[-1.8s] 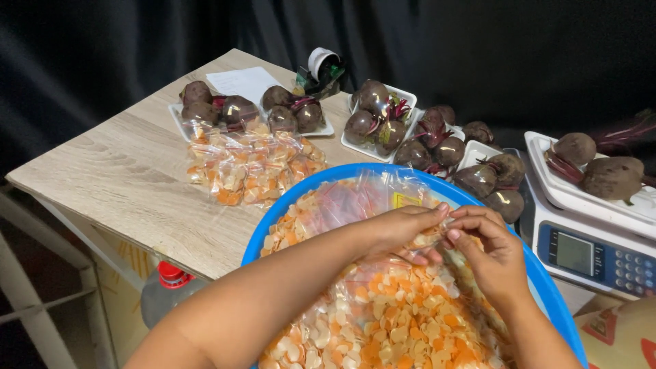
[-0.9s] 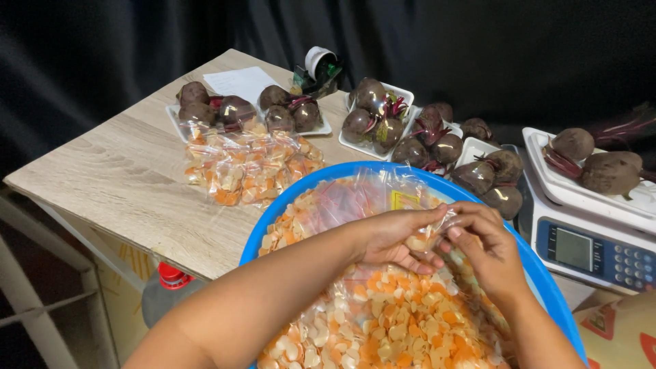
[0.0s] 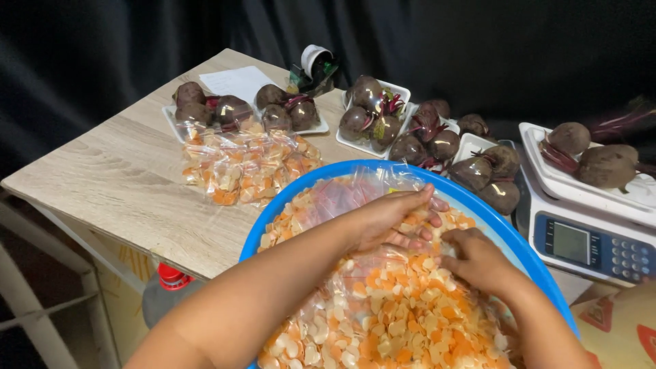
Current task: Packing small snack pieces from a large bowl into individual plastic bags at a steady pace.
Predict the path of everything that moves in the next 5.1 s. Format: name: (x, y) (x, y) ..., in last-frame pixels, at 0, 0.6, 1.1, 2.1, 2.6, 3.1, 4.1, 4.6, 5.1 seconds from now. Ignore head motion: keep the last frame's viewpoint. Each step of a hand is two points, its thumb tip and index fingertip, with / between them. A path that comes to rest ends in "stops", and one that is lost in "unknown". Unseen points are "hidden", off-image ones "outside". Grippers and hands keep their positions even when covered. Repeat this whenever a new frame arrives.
small clear plastic snack bag: (418, 218) (434, 237) (427, 238) (426, 237) (426, 243) (389, 195) (298, 147) hidden hidden
small clear plastic snack bag: hidden hidden hidden hidden hidden hidden hidden (402, 229) (428, 219)
pinch of orange snack pieces: (447, 252) (472, 215) (456, 225) hidden hidden hidden hidden hidden hidden
left hand: (433, 183)/(441, 207) (452, 217)/(455, 234) (448, 212)/(450, 223) (449, 205)/(446, 219) (443, 224)/(447, 231) (394, 185)/(397, 173) (298, 142)/(284, 126) (394, 245)/(408, 222) (430, 198)/(422, 197)
right hand: (440, 262)/(442, 239) (465, 222)/(466, 214) (465, 223)/(450, 214) (441, 237)/(442, 228) (446, 230)/(447, 233) (493, 210)/(503, 194) (506, 213)/(515, 204) (465, 230)/(462, 223) (445, 226)/(438, 234)

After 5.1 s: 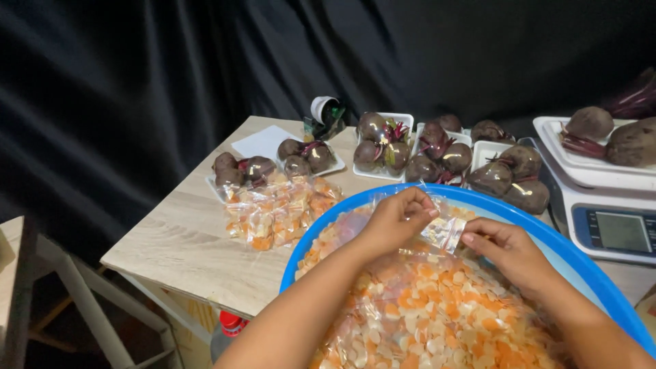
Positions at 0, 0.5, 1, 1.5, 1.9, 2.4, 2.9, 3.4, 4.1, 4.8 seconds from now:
small clear plastic snack bag: (443, 232) (445, 246) (446, 248) (441, 239) (440, 242) (457, 249) (450, 254) (449, 237) (452, 241) (455, 247)
left hand: (437, 213)/(430, 213) (456, 236)/(455, 234) (452, 236)/(452, 227) (447, 225)/(447, 221) (449, 230)/(448, 224) (454, 239)/(446, 235) (449, 251)/(445, 246) (450, 248)/(453, 207) (454, 235)/(452, 232) (454, 237)/(454, 231)
right hand: (463, 235)/(459, 244) (453, 242)/(450, 249) (455, 250)/(452, 246) (456, 240)/(449, 241) (453, 248)/(448, 247) (466, 247)/(462, 245) (453, 249)/(461, 252) (465, 248)/(462, 246) (462, 236)/(451, 237) (467, 241)/(460, 239)

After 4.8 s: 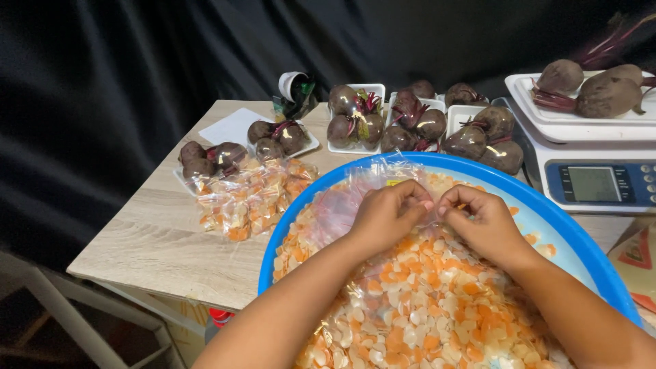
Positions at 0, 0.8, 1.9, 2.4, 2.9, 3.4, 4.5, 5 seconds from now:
small clear plastic snack bag: (432, 217) (431, 217) (431, 218) (439, 212) (441, 217) (439, 219) (409, 191) (425, 183)
handful of orange and white snack pieces: hidden hidden hidden hidden hidden hidden (435, 258) (509, 183)
left hand: (429, 208)/(429, 202) (427, 211)/(429, 201) (424, 215)/(420, 210) (433, 229)/(429, 206) (451, 237)/(450, 188) (449, 235)/(448, 192) (429, 199)/(414, 173) (439, 195)/(425, 169)
right hand: (443, 210)/(436, 209) (439, 210)/(436, 210) (438, 219)/(435, 217) (447, 207)/(449, 197) (447, 211)/(454, 192) (444, 211)/(453, 191) (436, 275)/(427, 264) (511, 153)/(507, 166)

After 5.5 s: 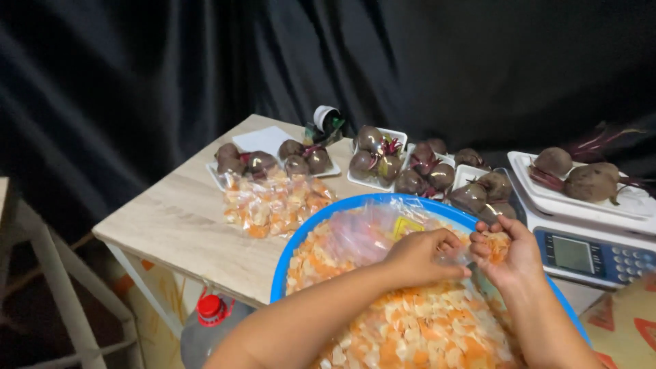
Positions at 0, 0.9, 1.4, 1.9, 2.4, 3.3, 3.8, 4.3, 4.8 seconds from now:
small clear plastic snack bag: (454, 257) (454, 263) (458, 266) (459, 265) (458, 265) (439, 242) (435, 237) (427, 242) (434, 248)
handful of orange and white snack pieces: (496, 247) (486, 249) (487, 252) (488, 250) (471, 258) hidden hidden hidden hidden
left hand: (468, 275)/(458, 251) (465, 277)/(456, 258) (467, 280)/(457, 258) (467, 282)/(460, 257) (466, 281)/(457, 255) (446, 254)/(442, 226) (436, 209)/(448, 241) (438, 211)/(446, 237) (443, 220)/(447, 243)
right hand: (499, 220)/(498, 231) (496, 215)/(486, 233) (504, 215)/(492, 232) (507, 217)/(493, 231) (507, 217)/(489, 231) (445, 239)/(444, 240) (456, 231)/(460, 214) (440, 239)/(435, 234) (430, 253)/(439, 244)

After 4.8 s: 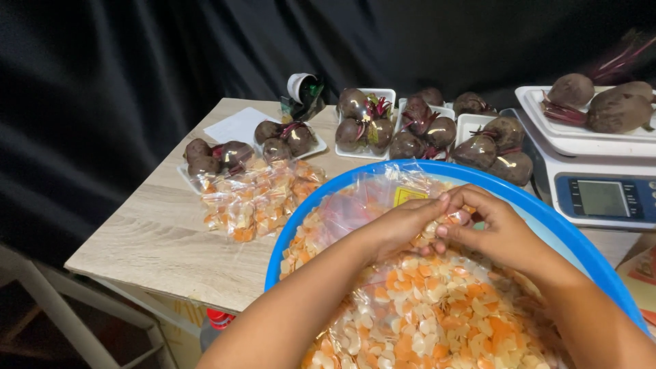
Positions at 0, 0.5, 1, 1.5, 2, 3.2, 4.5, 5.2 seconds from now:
small clear plastic snack bag: (441, 225) (438, 224) (438, 221) (430, 224) (434, 223) (406, 193) hidden hidden
left hand: (448, 192)/(455, 217) (449, 193)/(455, 214) (445, 194)/(452, 211) (446, 194)/(454, 195) (450, 196)/(461, 200) (415, 181)/(412, 179) (191, 208)/(184, 204) (200, 214)/(184, 202)
right hand: (437, 230)/(446, 219) (441, 232)/(455, 224) (439, 234)/(451, 223) (448, 218)/(439, 213) (451, 213)/(448, 216) (503, 194)/(508, 184) (513, 198)/(509, 198) (506, 199)/(497, 194)

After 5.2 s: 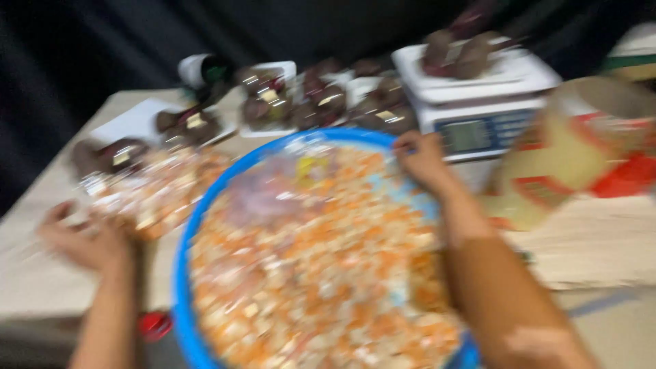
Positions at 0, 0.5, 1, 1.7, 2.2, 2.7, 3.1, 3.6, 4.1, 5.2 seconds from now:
small clear plastic snack bag: hidden hidden hidden hidden hidden (203, 198) (316, 169) (328, 172) (326, 182) (324, 191)
right hand: (401, 149)/(394, 146) (389, 155)/(388, 151) (393, 154)/(388, 150) (401, 149)/(400, 150) (402, 150)/(396, 147) (386, 147)/(382, 139) (334, 163)/(331, 171) (338, 162)/(342, 169) (333, 175)/(328, 181) (329, 186)/(336, 189)

